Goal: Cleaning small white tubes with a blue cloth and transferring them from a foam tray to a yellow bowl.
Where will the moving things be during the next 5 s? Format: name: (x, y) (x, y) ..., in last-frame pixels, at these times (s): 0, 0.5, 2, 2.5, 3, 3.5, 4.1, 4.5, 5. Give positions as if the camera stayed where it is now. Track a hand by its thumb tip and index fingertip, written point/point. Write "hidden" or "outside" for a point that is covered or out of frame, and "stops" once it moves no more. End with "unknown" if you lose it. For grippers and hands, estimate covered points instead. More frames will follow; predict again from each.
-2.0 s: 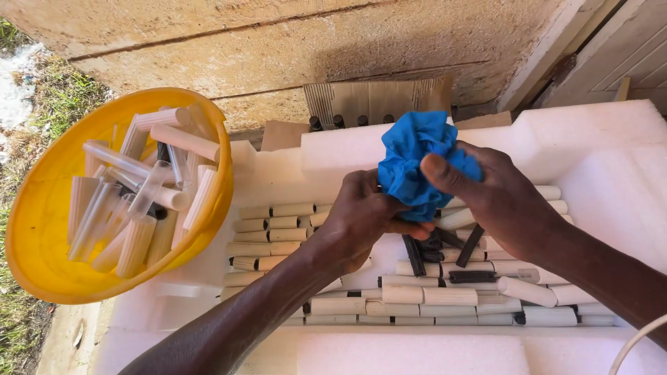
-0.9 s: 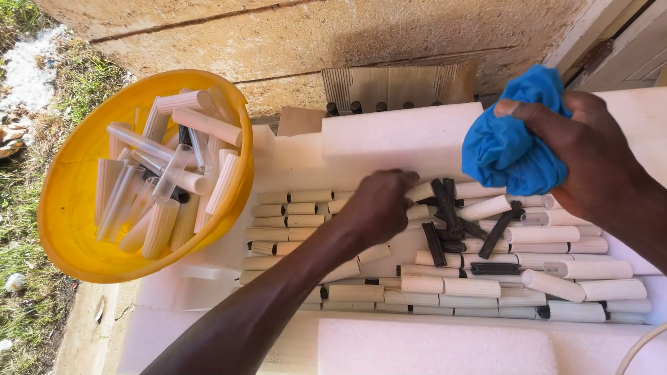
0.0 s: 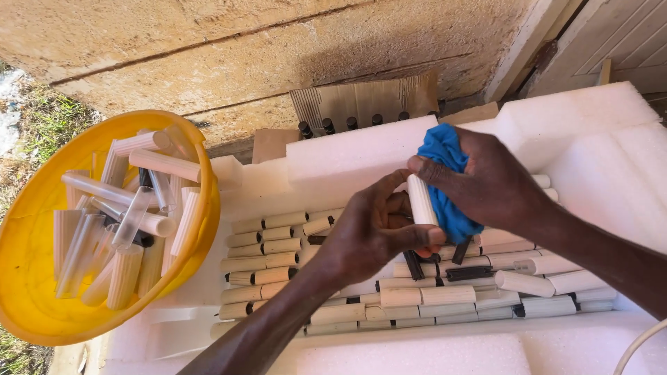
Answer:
blue cloth: (450, 182) (436, 168) (452, 172) (440, 184) (455, 175) (451, 207) (443, 198) (435, 201) (433, 225)
white ribbed tube: (422, 203) (397, 177) (426, 192) (421, 206) (431, 197) (412, 169) (247, 174) (128, 177) (128, 177)
white ribbed tube: (315, 295) (315, 295) (315, 295) (315, 295) (315, 295) (315, 295) (315, 295) (335, 265) (369, 212)
left hand: (440, 234)/(434, 187) (419, 200)/(408, 175) (441, 229)/(426, 164) (431, 232)/(412, 164) (444, 237)/(419, 153) (410, 217)/(380, 138) (189, 207)/(141, 201) (312, 309)/(309, 308) (369, 226)/(371, 203)
right hand: (412, 164)/(441, 175) (434, 152)/(423, 146) (434, 150)/(417, 140) (413, 182)/(416, 161) (430, 150)/(426, 161) (430, 169)/(417, 192) (418, 172)/(399, 184) (410, 180)/(400, 192) (409, 220)/(400, 209)

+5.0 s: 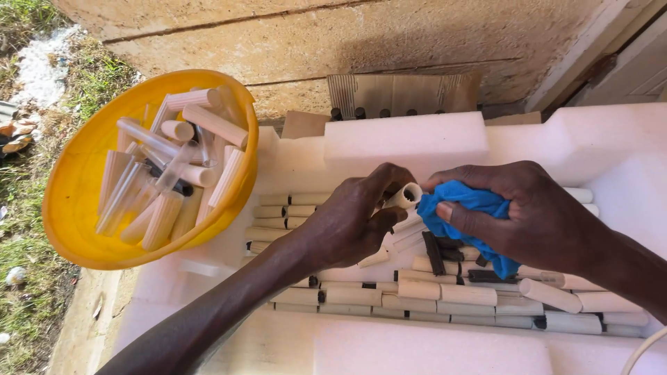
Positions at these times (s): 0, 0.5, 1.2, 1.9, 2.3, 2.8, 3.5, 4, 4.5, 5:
blue cloth: (469, 219) (465, 231) (506, 171) (498, 230) (501, 211) (444, 183) (435, 174) (432, 192) (421, 210) (445, 182)
white ribbed tube: (404, 197) (418, 191) (453, 154) (437, 212) (420, 205) (403, 201) (399, 200) (397, 206) (398, 198) (399, 191)
black stick insert: hidden hidden (413, 204) hidden hidden (418, 229) stops
left hand: (402, 210)/(408, 187) (425, 198)/(440, 183) (403, 222)/(425, 195) (450, 258)/(455, 169) (435, 214)/(453, 182) (399, 169)/(411, 183) (391, 154)/(420, 165) (383, 141)/(428, 166) (392, 127)/(409, 110) (361, 119)/(407, 126)
right hand: (445, 210)/(436, 198) (441, 237)/(435, 208) (483, 140)/(473, 151) (458, 211)/(426, 198) (474, 184)/(451, 193) (423, 176)/(434, 153) (428, 189)/(428, 159) (428, 215)/(413, 173) (424, 235)/(394, 182) (444, 194)/(431, 156)

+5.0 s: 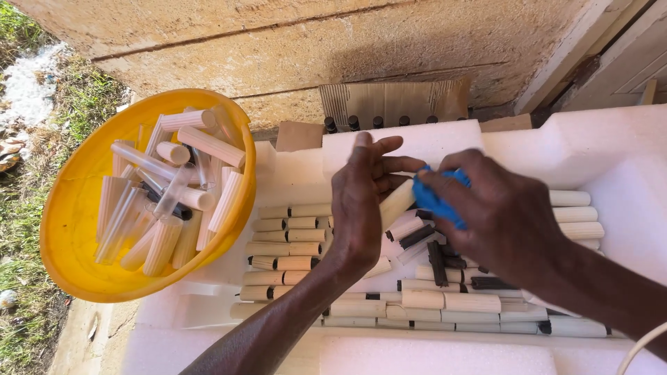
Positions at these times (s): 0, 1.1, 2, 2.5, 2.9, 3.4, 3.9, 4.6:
blue cloth: (442, 195) (438, 205) (438, 211) (476, 186) (469, 194) (458, 206) (477, 224) (481, 254)
white ribbed tube: (396, 203) (399, 199) (405, 197) (95, 121) (156, 165) stops
white ribbed tube: (306, 235) (306, 235) (306, 235) (306, 235) hidden hidden hidden (423, 199)
left hand: (357, 138)/(402, 141) (397, 167)/(410, 176) (402, 169)/(424, 167) (128, 109)/(126, 85) (316, 252)/(338, 238) (327, 258)/(321, 239) (355, 279)/(350, 268) (431, 209)/(449, 191)
right hand: (441, 207)/(427, 170) (412, 204)/(423, 183) (420, 212)/(429, 182) (463, 169)/(467, 167) (455, 177)/(459, 169) (442, 191)/(460, 198) (459, 206)/(469, 207) (467, 245)/(437, 207)

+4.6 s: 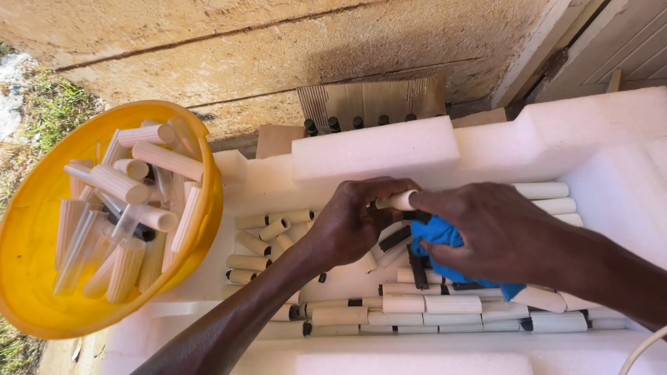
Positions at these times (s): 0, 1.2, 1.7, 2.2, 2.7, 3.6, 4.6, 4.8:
blue cloth: (450, 250) (425, 217) (424, 229) (437, 217) (445, 206) (442, 212) (426, 217) (424, 224)
white ribbed tube: (397, 201) (396, 191) (395, 194) (406, 221) (406, 200) (408, 213) (405, 226) (399, 211)
left hand: (403, 210)/(419, 192) (409, 235)/(404, 177) (405, 242)/(404, 176) (413, 252)/(415, 186) (419, 229)/(412, 183) (416, 239)/(417, 187) (411, 256)/(406, 191) (400, 248)/(399, 184)
right hand: (437, 242)/(410, 208) (403, 223)/(399, 194) (408, 229)/(396, 209) (412, 199)/(415, 190) (415, 182)/(419, 187) (413, 189)/(411, 189) (409, 226)/(396, 203) (407, 227)/(395, 202)

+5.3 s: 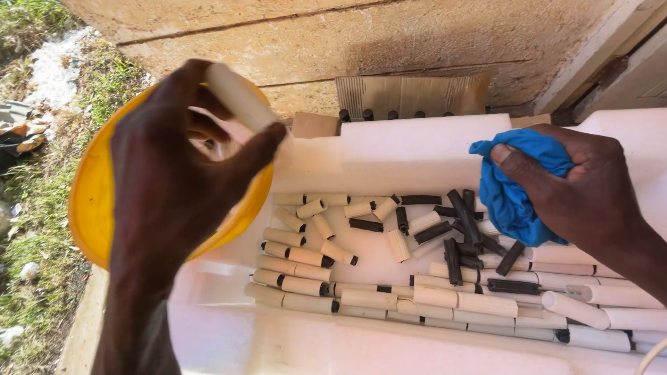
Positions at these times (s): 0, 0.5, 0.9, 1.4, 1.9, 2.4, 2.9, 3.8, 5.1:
blue cloth: (521, 182) (506, 197) (492, 207) (474, 240) (489, 219) (474, 233) (463, 236) (479, 224) (469, 238)
white ribbed tube: (242, 99) (201, 200) stops
short white ribbed tube: (312, 208) (330, 205) (348, 202) (375, 198) (432, 202) (427, 198) (431, 218) (440, 205) (432, 210)
left hand: (284, 137)/(234, 93) (314, 237)/(338, 224) (310, 220)/(308, 210) (377, 206)/(375, 188) (443, 240)/(445, 180) (450, 229)/(441, 206) (440, 259)/(447, 206) (455, 231)/(440, 189) (437, 245)/(447, 201)
right hand: (496, 152)/(500, 177) (479, 165)/(477, 182) (467, 186)/(464, 196) (447, 230)/(436, 212) (464, 194)/(462, 187) (455, 222)/(430, 202) (446, 241)/(430, 223) (452, 192)/(448, 189) (446, 238)/(430, 215)

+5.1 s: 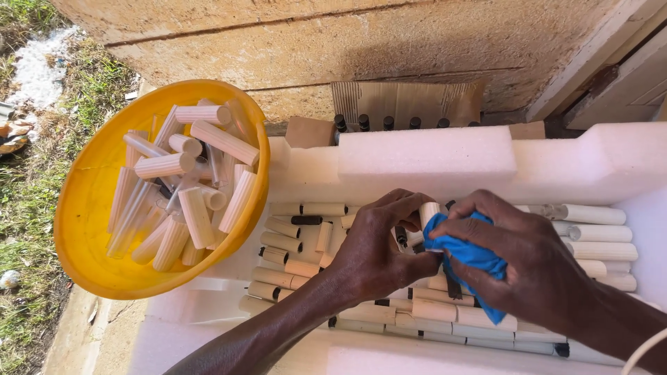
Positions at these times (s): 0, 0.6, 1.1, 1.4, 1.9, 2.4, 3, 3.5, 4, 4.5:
blue cloth: (471, 255) (480, 259) (475, 267) (488, 236) (478, 254) (474, 255) (485, 255) (459, 261) (485, 260) (487, 238)
short white ribbed tube: (431, 224) (442, 247) (422, 213) (441, 229) (285, 222) (101, 214) stops
short white ribbed tube: (324, 236) (324, 236) (324, 236) (324, 236) (324, 236) (358, 231) (408, 222) (413, 224) (428, 223) (431, 222)
left hand: (439, 262)/(448, 216) (448, 272)/(451, 217) (441, 246)/(433, 204) (449, 264)/(436, 199) (165, 162)/(102, 97) (331, 249)/(329, 236) (410, 234)/(427, 211) (425, 232)/(435, 222) (437, 237)/(454, 202) (445, 256)/(442, 206)
right hand: (447, 255)/(431, 232) (442, 239)/(444, 221) (445, 244)/(438, 230) (454, 211)/(458, 208) (449, 223)/(452, 218) (444, 231)/(441, 220) (454, 243)/(440, 203) (449, 279)/(428, 219) (452, 240)/(445, 218) (456, 224)/(456, 207)

